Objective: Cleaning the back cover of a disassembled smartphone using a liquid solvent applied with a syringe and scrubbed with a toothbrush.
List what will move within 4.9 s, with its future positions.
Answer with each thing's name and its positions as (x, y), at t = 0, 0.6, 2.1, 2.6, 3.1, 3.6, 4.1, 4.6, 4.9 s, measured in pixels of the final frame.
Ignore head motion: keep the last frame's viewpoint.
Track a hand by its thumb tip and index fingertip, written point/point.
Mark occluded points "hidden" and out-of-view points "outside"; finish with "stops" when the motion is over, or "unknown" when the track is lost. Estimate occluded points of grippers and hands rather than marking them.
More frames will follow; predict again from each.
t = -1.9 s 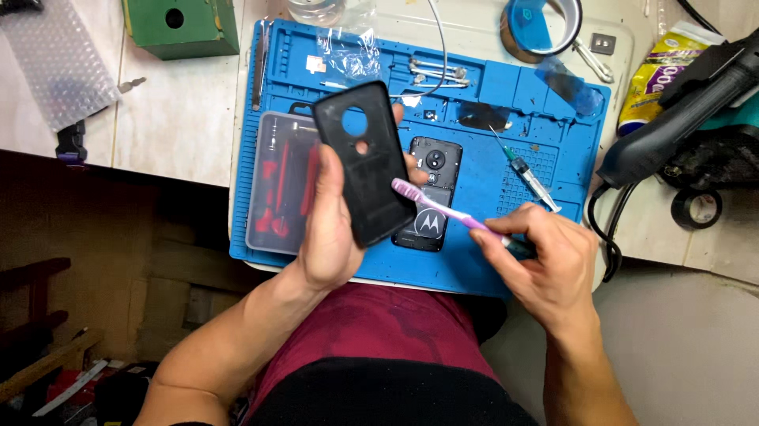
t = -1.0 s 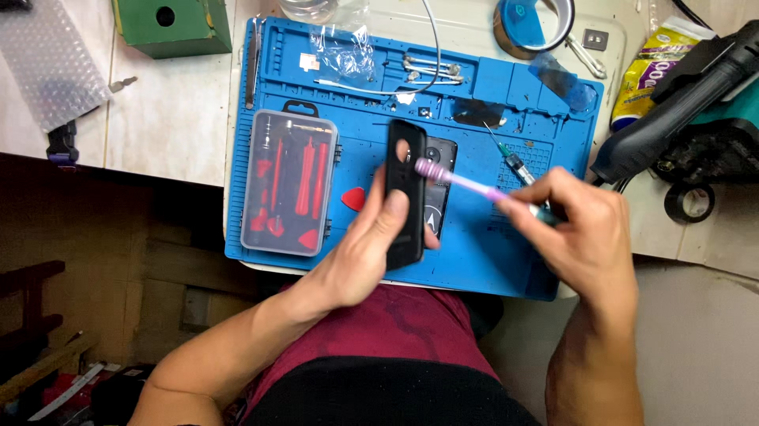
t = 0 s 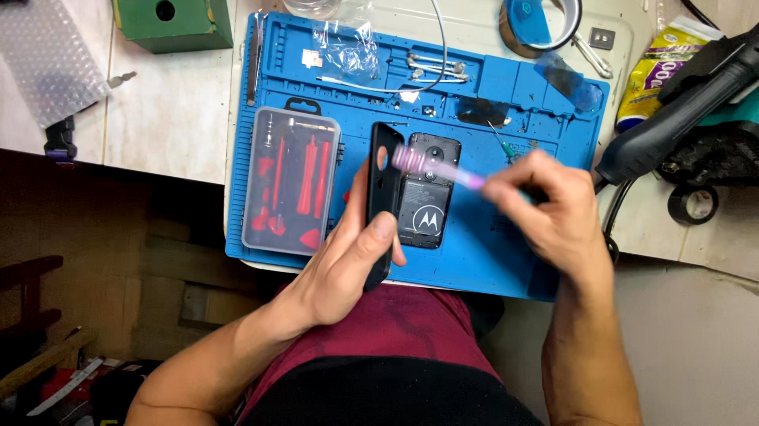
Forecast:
black phone back cover: (384, 199) (373, 209) (360, 196) (385, 228) (394, 238) (378, 249) (360, 241) (364, 242) (350, 245)
purple and white toothbrush: (470, 181) (495, 179) (478, 176) (429, 142) (432, 141) (439, 160) (468, 231) (457, 299) (484, 233)
left hand: (383, 216)/(381, 148) (350, 197)/(411, 165) (347, 216)/(395, 162) (383, 260)/(397, 172) (419, 359)/(357, 154) (388, 366)/(339, 170) (361, 370)/(321, 142) (368, 369)/(321, 158) (356, 376)/(294, 175)
right hand: (488, 189)/(490, 191) (509, 189)/(518, 187) (489, 176)/(498, 172) (412, 178)/(432, 195) (404, 181)/(431, 198) (462, 183)/(445, 179) (498, 239)/(485, 228) (483, 297)/(465, 286) (512, 236)/(506, 228)

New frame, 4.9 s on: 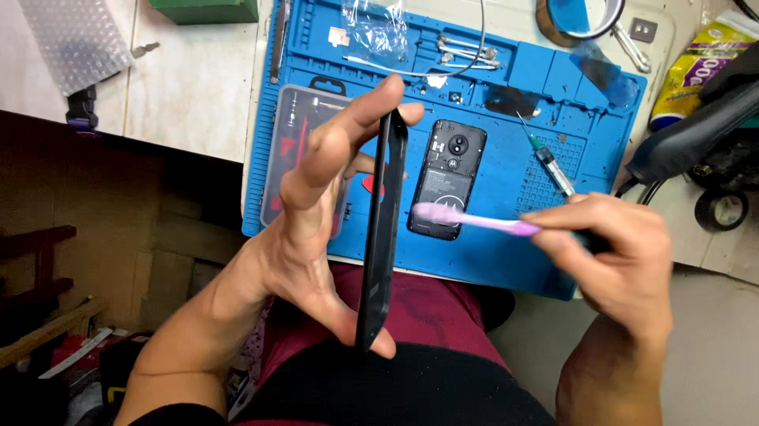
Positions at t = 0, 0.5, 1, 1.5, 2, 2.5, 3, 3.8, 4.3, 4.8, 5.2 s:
black phone back cover: (383, 227) (387, 227) (399, 242) (407, 246) (391, 242) (377, 190) (450, 224) (457, 184) (456, 212) (460, 199) (478, 183)
purple and white toothbrush: (508, 226) (505, 211) (497, 238) (515, 211) (522, 200) (562, 216) (577, 194) (585, 150) (544, 147) (561, 144) (596, 143)
left hand: (377, 361)/(338, 148) (385, 356)/(357, 141) (386, 363)/(365, 159) (390, 363)/(383, 148) (338, 357)/(397, 122) (253, 183)/(403, 143) (344, 209)/(400, 214) (386, 219)/(381, 211) (384, 249)/(406, 250) (401, 247)/(410, 247) (428, 273)/(427, 234)
right hand: (537, 230)/(531, 222) (530, 216)/(530, 204) (521, 238)/(515, 227) (537, 216)/(531, 211) (554, 201)/(543, 199) (489, 241)/(515, 198) (532, 206)/(529, 203) (539, 183)/(514, 184) (570, 203)/(494, 182) (537, 179)/(511, 183) (551, 173)/(536, 180)

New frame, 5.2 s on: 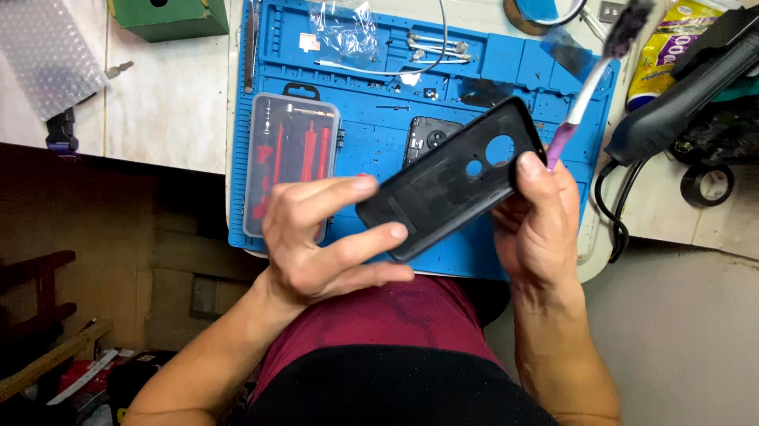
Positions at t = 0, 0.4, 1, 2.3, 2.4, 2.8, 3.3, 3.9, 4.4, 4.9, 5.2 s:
black phone back cover: (452, 179) (461, 177) (459, 185) (452, 256) (443, 260) (432, 262) (439, 260) (425, 282) (422, 285) (424, 202) (403, 217)
purple and white toothbrush: (567, 130) (585, 145) (596, 195) (471, 141) (457, 144) (444, 151) (456, 161) (439, 169) (444, 163) (497, 137) (525, 157)
left hand: (408, 273)/(403, 234) (405, 256)/(400, 255) (406, 243)/(365, 150) (378, 248)/(366, 208) (389, 264)/(383, 240) (388, 261)/(402, 269) (404, 257)/(414, 251) (395, 250)/(390, 214) (381, 252)/(377, 220) (365, 210)/(358, 210) (348, 179)/(372, 164)
right hand: (526, 164)/(512, 171) (523, 170)/(517, 162) (513, 214)/(509, 188) (528, 179)/(428, 174) (513, 178)/(402, 185) (492, 186)/(385, 186) (500, 201)/(390, 209) (442, 195)/(401, 226) (431, 189)/(394, 223) (511, 180)/(473, 204) (490, 186)/(500, 213)

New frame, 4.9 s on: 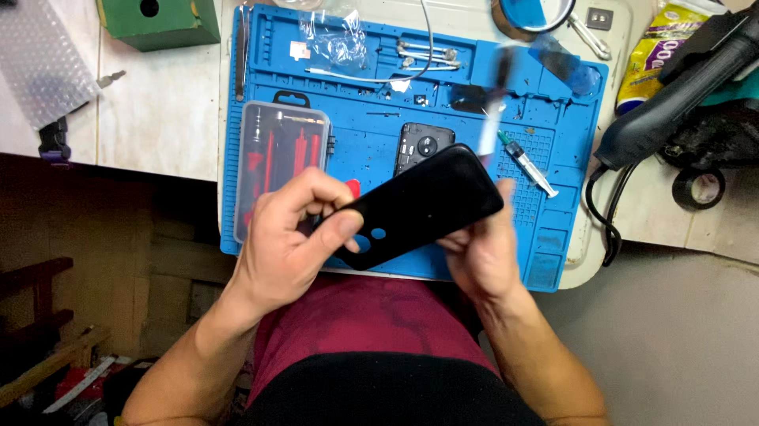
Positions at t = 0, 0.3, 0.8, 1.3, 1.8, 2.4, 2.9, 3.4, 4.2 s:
black phone back cover: (415, 207) (394, 222) (378, 173) (367, 193) (365, 187) (368, 187) (377, 187) (398, 180) (398, 175)
purple and white toothbrush: (487, 142) (514, 162) (479, 167) (413, 197) (402, 206) (403, 211) (424, 192) (511, 186) (503, 176)
left hand: (355, 215)/(349, 216) (338, 185)/(362, 170) (279, 181)/(330, 89) (277, 192)/(364, 112) (279, 146)/(373, 102) (285, 150)/(379, 104) (301, 144)/(402, 96) (343, 108)/(438, 84) (347, 102)/(434, 82)
right hand: (503, 184)/(465, 209) (481, 191)/(492, 217) (444, 194)/(412, 193) (369, 251)/(421, 213) (392, 220)/(420, 222) (406, 214)/(417, 217) (417, 210)/(404, 176) (520, 202)/(533, 203) (529, 180)/(540, 177)

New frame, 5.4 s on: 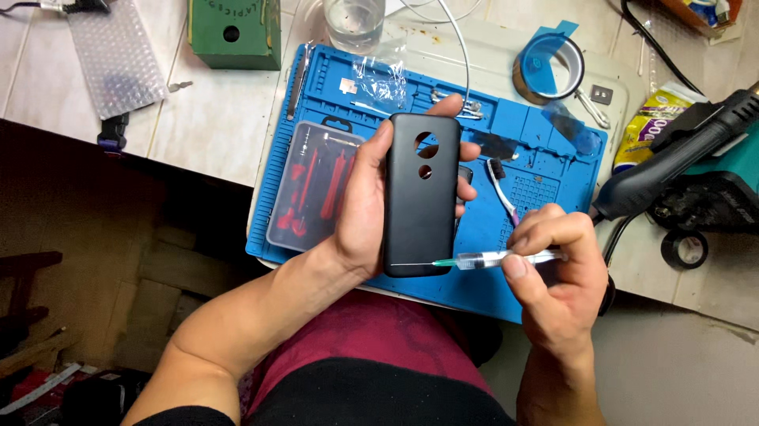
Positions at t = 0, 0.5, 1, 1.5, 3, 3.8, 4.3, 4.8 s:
black phone back cover: (422, 195) (416, 189) (418, 189) (412, 186) (420, 210) (415, 211) (417, 214) (408, 210)
syringe with green needle hub: (492, 259) (499, 257) (497, 256) (532, 257) (545, 236) (520, 232) (536, 235) (549, 238)
left hand: (387, 121)/(458, 101) (379, 116)/(453, 98) (381, 115)/(455, 96) (374, 112)/(452, 92) (393, 142)/(462, 125) (391, 143)/(459, 127) (387, 144)/(459, 130) (373, 139)/(451, 120)
right hand: (508, 256)/(522, 251) (517, 252)/(534, 252) (515, 251)/(533, 252) (551, 250)/(570, 253) (568, 230)/(587, 232) (537, 223)/(557, 227) (557, 226)/(576, 230) (570, 229)/(588, 232)

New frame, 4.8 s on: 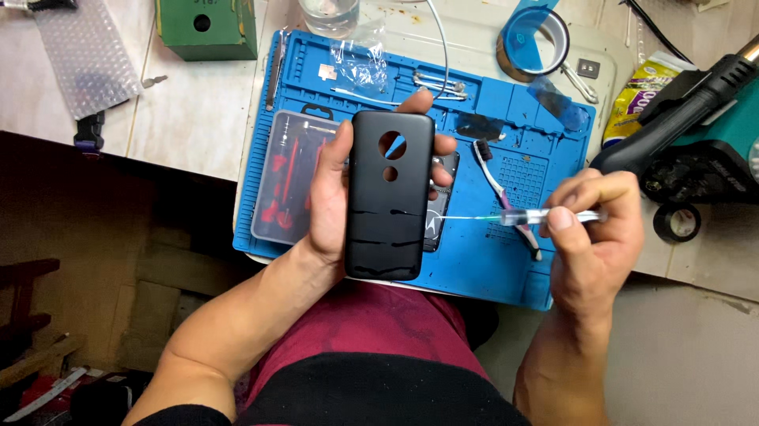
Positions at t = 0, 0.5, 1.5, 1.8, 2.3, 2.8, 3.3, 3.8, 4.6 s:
black phone back cover: (389, 195) (407, 213) (398, 203) (401, 207) (395, 208) (396, 219) (400, 221) (401, 222) (407, 223)
syringe with green needle hub: (534, 217) (485, 210) (537, 207) (507, 208) (529, 203) (494, 204) (485, 201) (485, 201) (501, 185)
left hand: (348, 123)/(428, 100) (388, 151)/(446, 131) (359, 135)/(436, 115) (363, 138)/(441, 121) (354, 141)/(434, 119) (379, 158)/(441, 148) (383, 158)/(446, 151) (386, 159)/(446, 152) (392, 161)/(453, 153)
right hand: (555, 206)/(573, 209) (501, 202)/(522, 203) (556, 198)/(574, 202) (525, 198)/(547, 201) (549, 195)/(565, 196) (515, 199)/(532, 195) (501, 193)/(524, 194) (503, 192)/(528, 196) (521, 176)/(544, 179)

